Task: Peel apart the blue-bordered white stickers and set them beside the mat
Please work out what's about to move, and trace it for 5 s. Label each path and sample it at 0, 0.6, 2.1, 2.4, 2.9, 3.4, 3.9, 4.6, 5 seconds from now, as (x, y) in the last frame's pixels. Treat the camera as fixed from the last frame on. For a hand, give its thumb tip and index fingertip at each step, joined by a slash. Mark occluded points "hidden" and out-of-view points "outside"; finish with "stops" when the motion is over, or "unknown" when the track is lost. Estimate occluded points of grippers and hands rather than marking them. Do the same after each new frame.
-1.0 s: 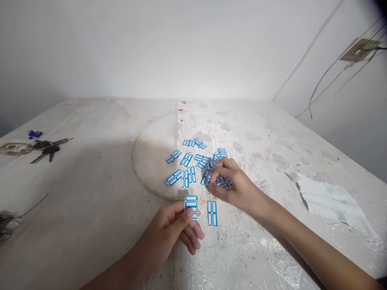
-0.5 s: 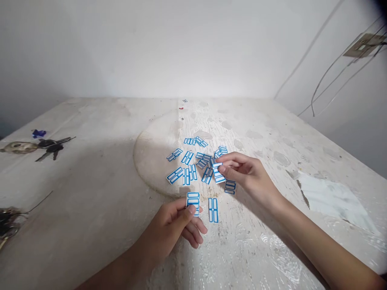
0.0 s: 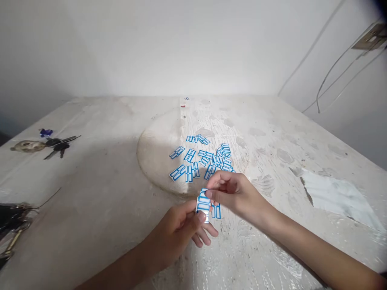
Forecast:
small stack of blue-bordered stickers: (203, 211) (206, 210) (195, 199) (204, 210) (205, 212) (168, 181) (181, 186) (183, 185) (200, 202)
blue-bordered white sticker sheet: (189, 174) (189, 174) (189, 174) (188, 174) (188, 174) (196, 187) (201, 189) (209, 193) (208, 193)
left hand: (207, 210)/(212, 219) (212, 214)/(216, 217) (203, 203)/(207, 212) (207, 216)/(212, 227) (208, 216)/(211, 228) (175, 184)/(188, 186) (187, 190)/(196, 189) (189, 190)/(197, 196) (204, 207)/(212, 206)
right hand: (205, 195)/(209, 193) (206, 197)/(215, 198) (206, 179)/(203, 174) (188, 185)/(186, 167) (185, 182)/(185, 176) (198, 187)/(193, 184) (206, 189)/(194, 187) (211, 191)/(209, 166) (209, 190)/(207, 183)

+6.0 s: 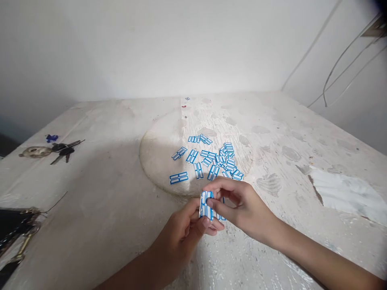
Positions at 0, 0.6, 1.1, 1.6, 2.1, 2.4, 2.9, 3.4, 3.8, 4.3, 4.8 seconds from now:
small stack of blue-bordered stickers: (206, 205) (205, 207) (203, 204) (206, 204) (207, 203) (207, 199) (206, 197) (234, 252) (233, 263) (229, 263) (228, 262)
left hand: (214, 215)/(220, 208) (203, 202)/(216, 208) (204, 203)/(212, 213) (200, 209)/(198, 209) (202, 207)/(200, 212) (204, 210)/(207, 212) (201, 203)/(202, 214) (222, 250)/(218, 261) (230, 269)/(221, 267) (221, 264)/(212, 266) (219, 262)/(216, 266)
right hand: (210, 200)/(205, 195) (211, 199)/(209, 201) (222, 185)/(225, 189) (215, 190)/(214, 190) (208, 202)/(204, 197) (207, 200)/(208, 189) (210, 199)/(199, 194) (245, 256)/(232, 258) (246, 276)/(228, 253) (246, 276)/(230, 257) (246, 276)/(232, 258)

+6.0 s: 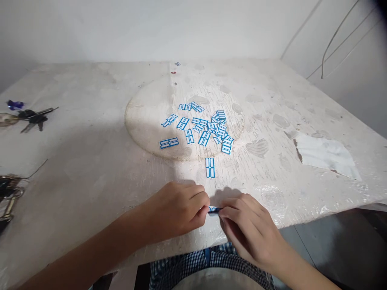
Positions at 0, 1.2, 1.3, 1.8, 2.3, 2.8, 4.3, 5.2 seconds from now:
small stack of blue-bordered stickers: (214, 209) hidden hidden (166, 143) (170, 141) (176, 143) (174, 144) (177, 152)
left hand: (205, 205)/(203, 210) (149, 138)/(146, 149) (146, 137)/(139, 149) (175, 148)/(187, 164) (180, 155)/(187, 159) (182, 151)/(186, 155) (181, 151)/(189, 160) (183, 154)/(193, 169)
right hand: (227, 220)/(220, 217) (232, 171)/(226, 176) (215, 151)/(203, 152) (184, 153)/(173, 153) (184, 151)/(182, 149) (184, 168)/(170, 147) (183, 149)/(180, 146) (189, 162)/(179, 156)

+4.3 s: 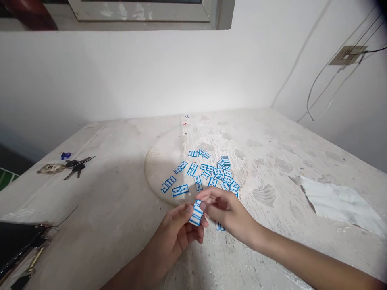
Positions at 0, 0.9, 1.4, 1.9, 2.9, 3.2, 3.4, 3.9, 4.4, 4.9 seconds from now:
small stack of blue-bordered stickers: (197, 213) (199, 223) (200, 221) (196, 217) (268, 197) (265, 197) (258, 198) stops
blue-bordered white sticker sheet: (235, 190) (235, 190) (235, 190) (235, 190) (235, 190) (235, 190) (235, 190) (234, 190) (203, 215) (184, 193)
left hand: (197, 204)/(204, 213) (200, 209)/(209, 226) (199, 210)/(211, 226) (196, 205)/(206, 222) (206, 215)/(210, 221) (204, 213)/(211, 229) (201, 212)/(210, 230) (200, 213)/(208, 232) (203, 214)/(199, 231) (185, 199)/(181, 202)
right hand: (199, 205)/(196, 200) (205, 220)/(196, 212) (205, 211)/(202, 212) (201, 213)/(201, 210) (268, 190)/(268, 195) (263, 193)/(255, 186) (259, 186)/(252, 171) (236, 191)/(240, 192) (213, 202)/(195, 189) (220, 177)/(220, 172)

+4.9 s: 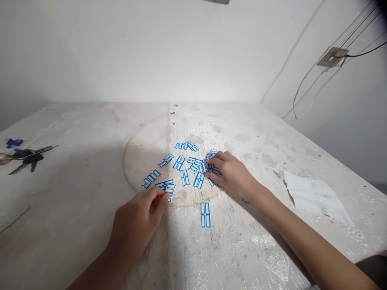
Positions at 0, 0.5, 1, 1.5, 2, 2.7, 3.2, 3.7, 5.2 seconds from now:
blue-bordered white sticker sheet: (210, 164) (205, 156) (209, 163) (184, 203) (179, 199) (180, 199) (178, 197) (177, 195) (189, 211)
blue-bordered white sticker sheet: hidden hidden hidden hidden hidden (208, 168) (210, 161) (210, 177) (188, 205)
left hand: (168, 197)/(164, 201) (166, 195)/(159, 183) (170, 198)/(165, 190) (185, 215)/(184, 220) (182, 207)/(175, 223) (183, 208)/(176, 223) (181, 203)/(174, 221) (180, 201)/(175, 219) (188, 222)/(183, 234)
right hand: (208, 173)/(208, 168) (208, 167)/(200, 163) (206, 155)/(206, 156) (188, 195)/(193, 194) (219, 168)/(218, 168) (215, 170)/(209, 166) (212, 164)/(209, 162) (213, 171)/(207, 171) (187, 200)/(181, 196)

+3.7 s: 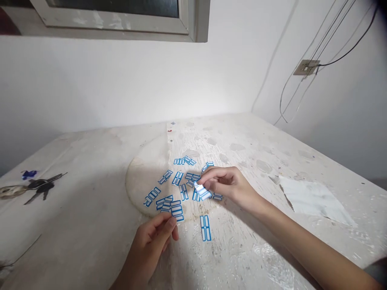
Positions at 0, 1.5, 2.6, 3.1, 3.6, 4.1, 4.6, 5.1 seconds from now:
blue-bordered white sticker sheet: (177, 211) (189, 226) stops
blue-bordered white sticker sheet: (203, 191) (187, 219) stops
left hand: (179, 217)/(177, 236) (188, 237)/(185, 250) (186, 242)/(184, 250) (184, 240)/(185, 246) (184, 241)/(187, 242) (183, 240)/(188, 242) stops
right hand: (206, 185)/(200, 186) (185, 215)/(180, 211) (184, 222)/(178, 214) stops

